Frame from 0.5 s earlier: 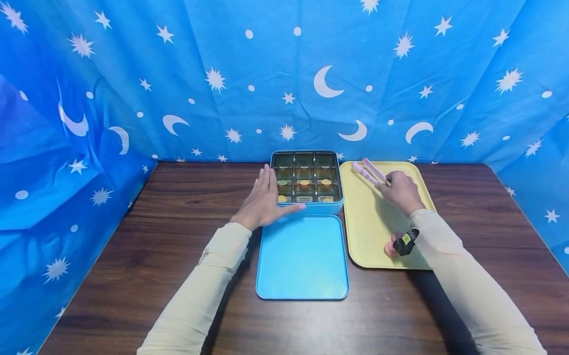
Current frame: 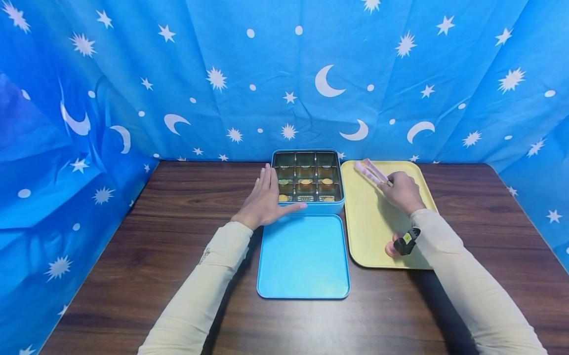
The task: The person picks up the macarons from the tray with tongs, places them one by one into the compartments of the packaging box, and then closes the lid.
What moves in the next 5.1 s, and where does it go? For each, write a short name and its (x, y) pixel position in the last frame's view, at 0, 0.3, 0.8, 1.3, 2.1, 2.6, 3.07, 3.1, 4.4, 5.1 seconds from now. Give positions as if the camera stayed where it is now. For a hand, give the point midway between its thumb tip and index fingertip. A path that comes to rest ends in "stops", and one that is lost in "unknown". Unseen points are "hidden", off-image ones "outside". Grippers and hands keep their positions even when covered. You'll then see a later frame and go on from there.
pink-tipped tongs: (376, 177) (381, 174) (366, 166) (351, 166) (366, 168) (406, 204) (427, 245) (428, 245) (426, 248) (395, 192)
pink macaron: (362, 165) (366, 159) (351, 151) (334, 153) (327, 171) stops
pink macaron: (397, 238) (397, 238) (397, 238) (397, 238) (397, 238) (397, 238) (397, 238) (397, 238) (403, 231) (372, 177)
right hand: (367, 186) (369, 180) (358, 173) (342, 173) (360, 177) (403, 214) (425, 253) (426, 255) (425, 256) (391, 203)

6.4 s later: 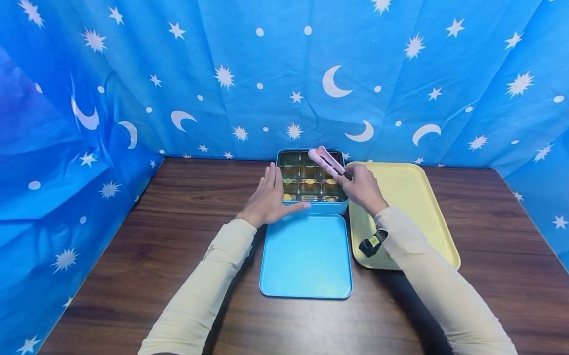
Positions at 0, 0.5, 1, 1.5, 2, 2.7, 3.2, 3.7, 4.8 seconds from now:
pink-tipped tongs: (331, 165) (338, 163) (374, 178) (412, 227) (420, 257) (422, 264) (413, 248) (395, 214) (319, 164)
pink macaron: (317, 153) (313, 165) stops
pink macaron: (396, 251) (396, 251) (396, 251) (396, 251) (396, 251) (397, 250) (387, 233) (371, 201) (304, 157)
right hand: (325, 174) (332, 171) (371, 188) (406, 234) (416, 267) (422, 274) (411, 257) (393, 225) (316, 173)

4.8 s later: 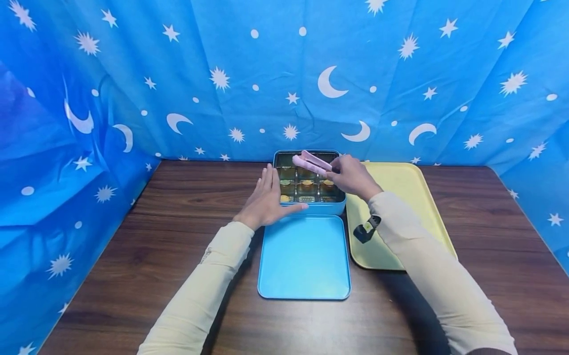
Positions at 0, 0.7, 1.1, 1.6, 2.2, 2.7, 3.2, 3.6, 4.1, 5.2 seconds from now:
pink-tipped tongs: (316, 165) (307, 163) (326, 162) (380, 180) (447, 203) (458, 215) (458, 221) stops
pink macaron: (300, 158) (287, 169) stops
right hand: (313, 174) (301, 172) (319, 173) (372, 191) (437, 213) (448, 226) (447, 230) (447, 232) (429, 221) (334, 268)

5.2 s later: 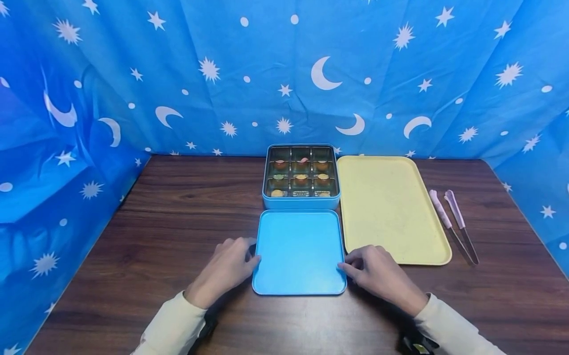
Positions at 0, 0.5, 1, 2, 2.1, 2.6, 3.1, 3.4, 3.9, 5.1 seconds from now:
blue square tin lid: (300, 251) (295, 257) (300, 237) (315, 135) (314, 133) (310, 130) (308, 147) (306, 150) (304, 159) (302, 168)
left hand: (247, 248) (241, 252) (242, 234) (262, 152) (265, 147) (261, 142) (259, 152) (260, 155) (260, 166) (262, 177)
right hand: (327, 264) (324, 262) (333, 241) (343, 152) (343, 147) (337, 139) (331, 148) (327, 153) (322, 164) (315, 177)

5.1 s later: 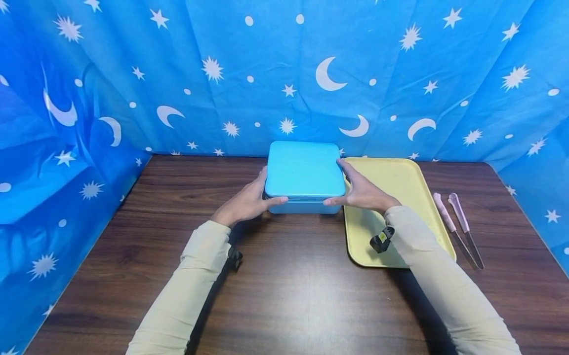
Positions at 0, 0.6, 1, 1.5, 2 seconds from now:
left hand: (265, 179) (263, 176) (264, 177) (264, 178) (280, 161)
right hand: (318, 178) (318, 179) (318, 179) (318, 178) (310, 165)

